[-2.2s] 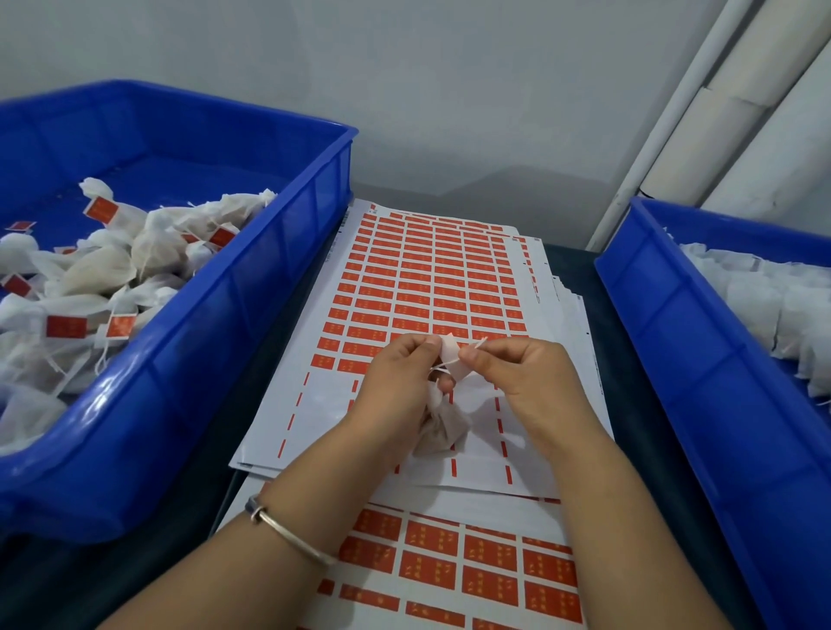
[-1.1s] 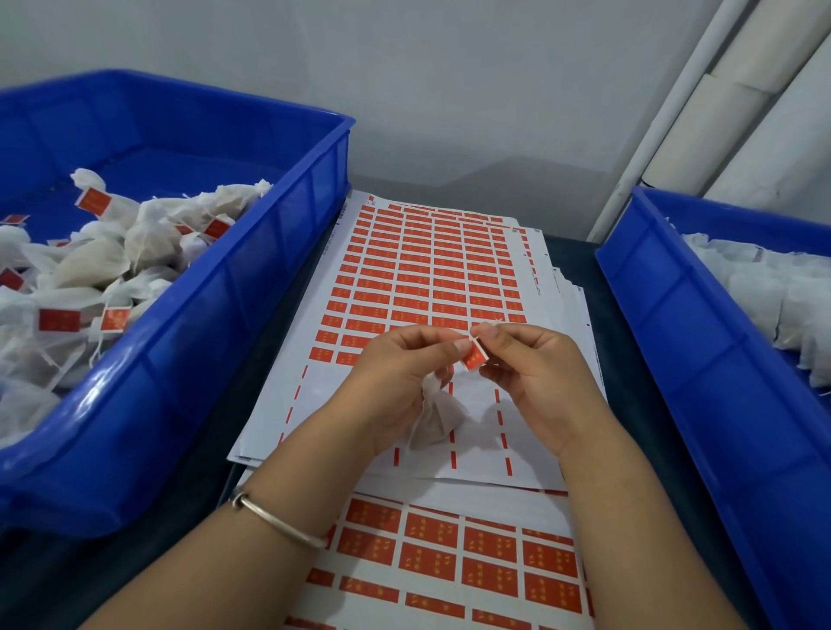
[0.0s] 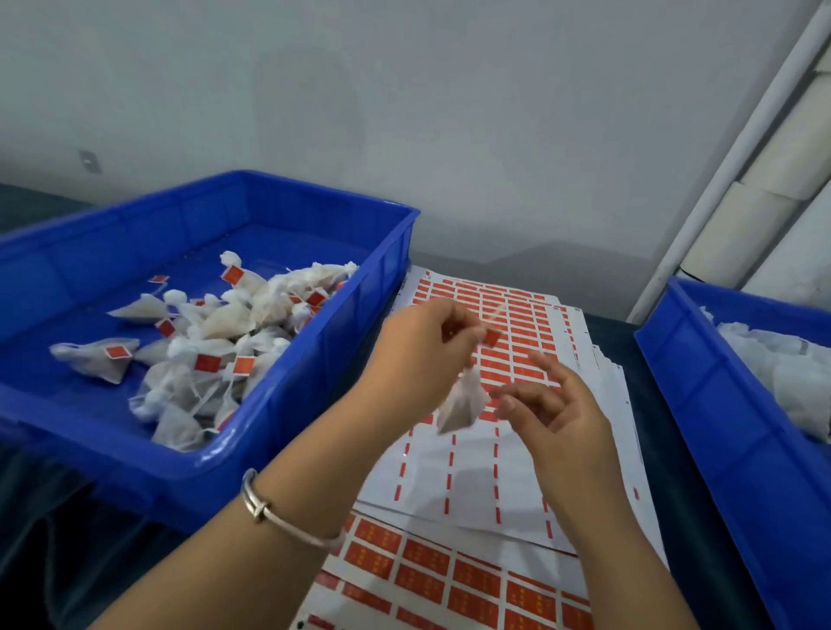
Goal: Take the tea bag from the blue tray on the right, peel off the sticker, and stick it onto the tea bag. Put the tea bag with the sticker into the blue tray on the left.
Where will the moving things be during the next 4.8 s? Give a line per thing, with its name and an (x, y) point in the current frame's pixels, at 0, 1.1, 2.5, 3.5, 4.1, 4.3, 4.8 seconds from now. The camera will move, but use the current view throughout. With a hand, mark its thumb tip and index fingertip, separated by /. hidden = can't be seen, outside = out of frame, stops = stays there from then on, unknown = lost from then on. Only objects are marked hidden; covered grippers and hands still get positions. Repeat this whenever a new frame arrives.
white tea bag: hidden hidden (761, 296) (501, 436) (501, 434) (501, 436) (506, 457)
left hand: (484, 313)/(486, 320) (475, 277)/(478, 274) (544, 441)/(542, 413) (493, 394)/(507, 396) (488, 387)/(505, 389) (494, 390)/(507, 390) (525, 421)/(524, 438)
right hand: (502, 393)/(521, 359) (547, 419)/(530, 403) (781, 252)/(785, 258) (562, 397)/(545, 392) (533, 412)/(510, 410) (538, 406)/(512, 413) (572, 401)/(557, 404)

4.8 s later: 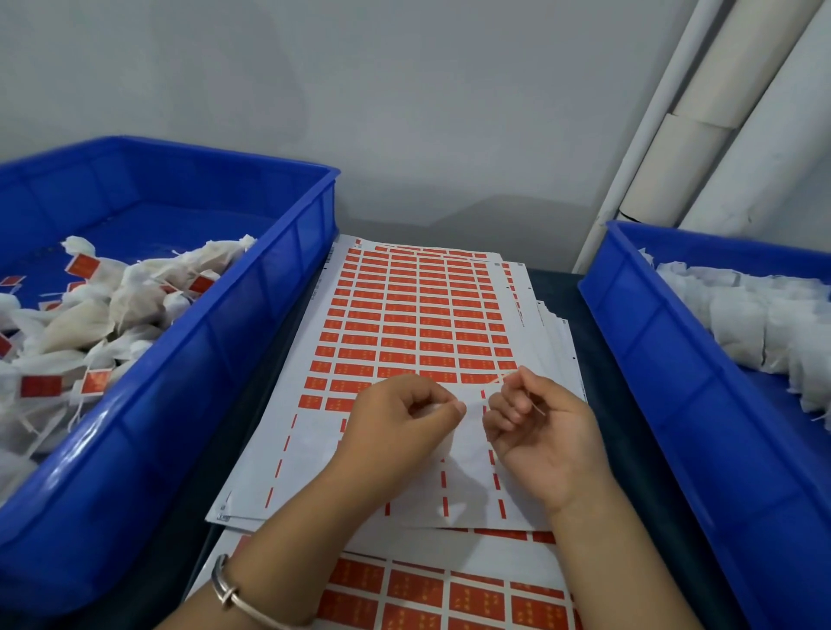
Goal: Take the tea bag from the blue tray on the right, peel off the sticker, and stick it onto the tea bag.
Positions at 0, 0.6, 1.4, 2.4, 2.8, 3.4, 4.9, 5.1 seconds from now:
white tea bag: (441, 444) (434, 431) (498, 424) (455, 456) (446, 452) (446, 431) (436, 466) (459, 475)
left hand: (461, 400)/(459, 420) (447, 375)/(454, 360) (393, 348)/(400, 350) (446, 381)/(454, 399) (425, 370)/(440, 387) (422, 366)/(441, 378) (411, 354)/(419, 366) (422, 357)/(432, 385)
right hand: (509, 371)/(493, 376) (504, 355)/(488, 356) (485, 376)/(460, 373) (419, 432)/(411, 441) (410, 433)/(404, 434) (419, 415)/(438, 388) (404, 420)/(392, 430) (404, 447)/(397, 450)

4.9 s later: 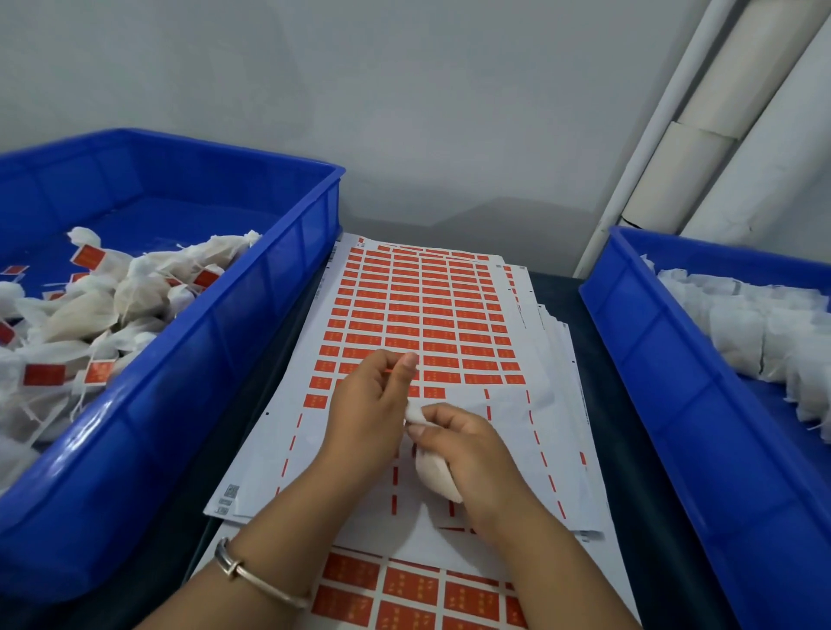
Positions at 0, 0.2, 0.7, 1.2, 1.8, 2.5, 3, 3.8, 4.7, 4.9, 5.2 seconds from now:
white tea bag: (435, 464) (457, 473) (484, 444) (484, 437) (482, 436) (429, 471) (463, 475) hidden hidden hidden (472, 457)
small red sticker: hidden hidden hidden hidden hidden hidden (390, 406) (388, 420) (388, 407) (383, 399) (374, 386)
left hand: (412, 352)/(420, 365) (424, 355)/(433, 384) (450, 392)/(450, 384) (454, 404)/(451, 388) (434, 385)/(433, 382) (421, 375)/(421, 364) (409, 403)/(382, 362) (406, 408)/(393, 391) (402, 396)/(388, 387) (390, 387)/(385, 389) (359, 363)/(361, 372)
right hand: (404, 418)/(392, 427) (404, 445)/(397, 448) (438, 408)/(428, 402) (454, 400)/(439, 393) (448, 395)/(440, 391) (438, 399)/(404, 416) (458, 391)/(434, 408) (404, 403)/(405, 389) (424, 398)/(422, 386) (432, 382)/(430, 388) (443, 387)/(435, 381)

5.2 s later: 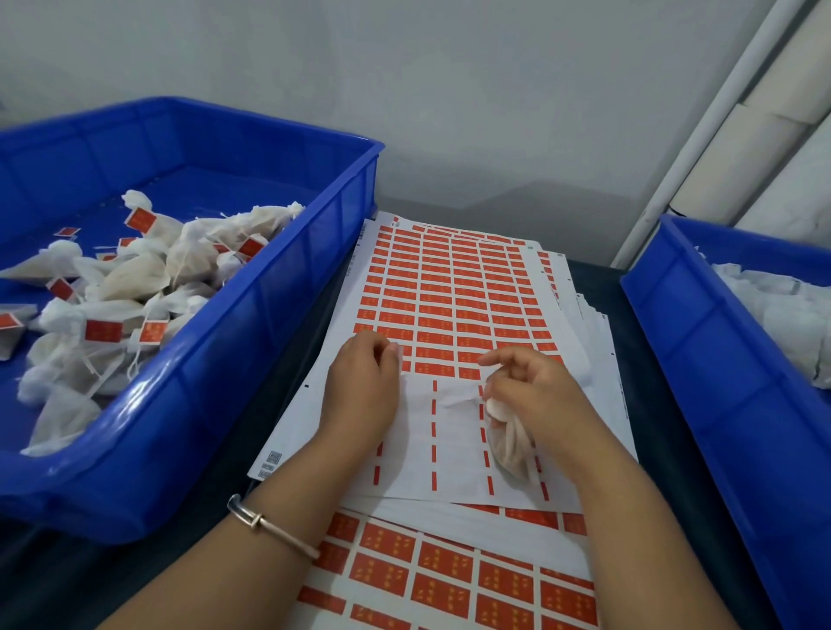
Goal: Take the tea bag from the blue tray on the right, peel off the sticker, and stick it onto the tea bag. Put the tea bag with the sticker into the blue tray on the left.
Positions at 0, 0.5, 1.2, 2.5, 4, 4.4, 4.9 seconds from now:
white tea bag: (509, 442) (491, 438) (450, 428) (457, 440) (434, 426) (279, 194) hidden
small red sticker: (412, 364) (401, 340) (468, 364) (498, 384) (462, 365) (276, 45) hidden
left hand: (397, 340)/(398, 350) (388, 323)/(397, 334) (448, 341)/(466, 348) (482, 360)/(498, 378) (462, 354)/(462, 359) (267, 49)/(262, 48) (198, 193)/(197, 204)
right hand: (482, 370)/(475, 363) (492, 370)/(486, 355) (493, 345)/(499, 314) (499, 332)/(510, 327) (475, 363)/(504, 312) (443, 386)/(434, 375) (425, 402)/(421, 393)

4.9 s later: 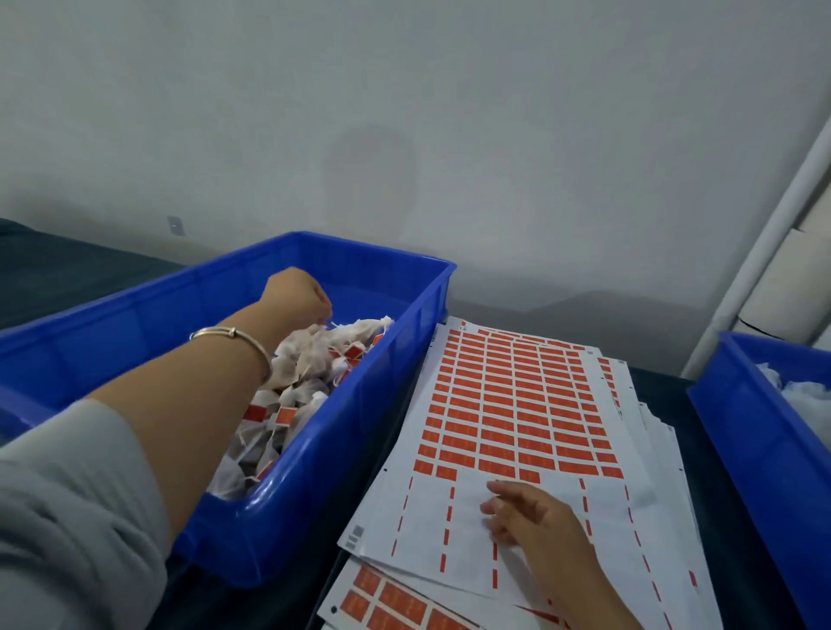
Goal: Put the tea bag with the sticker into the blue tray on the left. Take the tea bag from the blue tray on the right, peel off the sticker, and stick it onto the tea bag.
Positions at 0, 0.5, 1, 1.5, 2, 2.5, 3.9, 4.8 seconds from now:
white tea bag: outside outside outside outside outside (530, 447) (545, 525) (526, 508)
left hand: (323, 313)/(322, 321) (525, 398)/(521, 408) (599, 563)/(581, 493) (601, 565)/(585, 492) (601, 554)/(585, 497) (548, 438)/(544, 425) (575, 495)/(573, 495) (521, 447)/(533, 456)
right hand: (488, 498)/(485, 489) (571, 415)/(563, 419) unknown

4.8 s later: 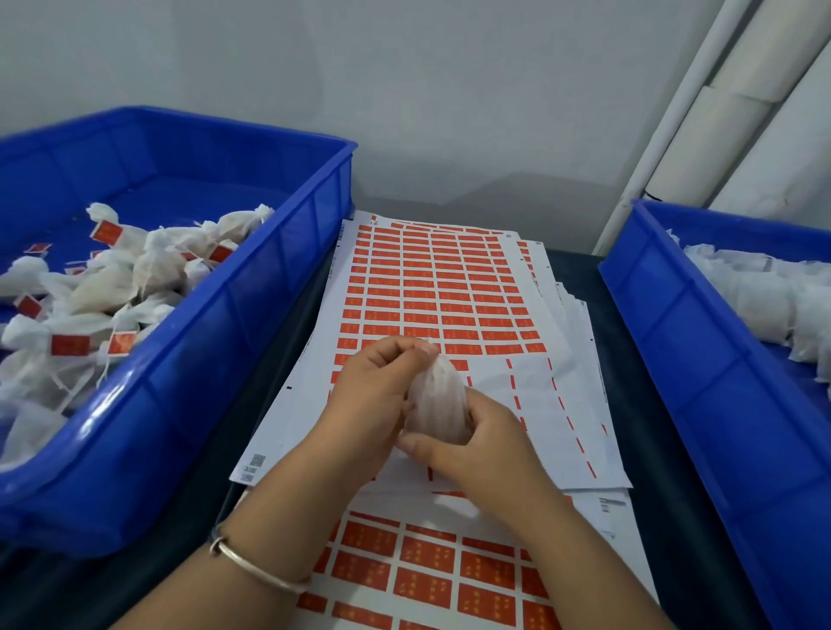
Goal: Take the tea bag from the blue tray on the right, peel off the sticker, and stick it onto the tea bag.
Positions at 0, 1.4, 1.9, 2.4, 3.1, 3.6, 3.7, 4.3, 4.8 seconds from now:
white tea bag: (438, 401) (467, 452) (472, 414) (463, 412) (490, 444) (507, 437) (509, 438) (488, 459) (468, 486)
left hand: (433, 337)/(446, 345) (480, 391)/(494, 396) (452, 367)/(460, 384) (442, 380)/(457, 392) (435, 384)/(444, 371) (484, 404)/(492, 388) (477, 387)/(484, 391) (416, 330)/(409, 346) (408, 312)/(404, 321)
right hand: (391, 420)/(420, 392) (436, 419)/(421, 406) (441, 410)/(459, 390) (439, 401)/(442, 381) (447, 415)/(442, 416) (470, 401)/(445, 392) (467, 400)/(442, 388) (445, 435)/(411, 416) (447, 365)/(416, 386)

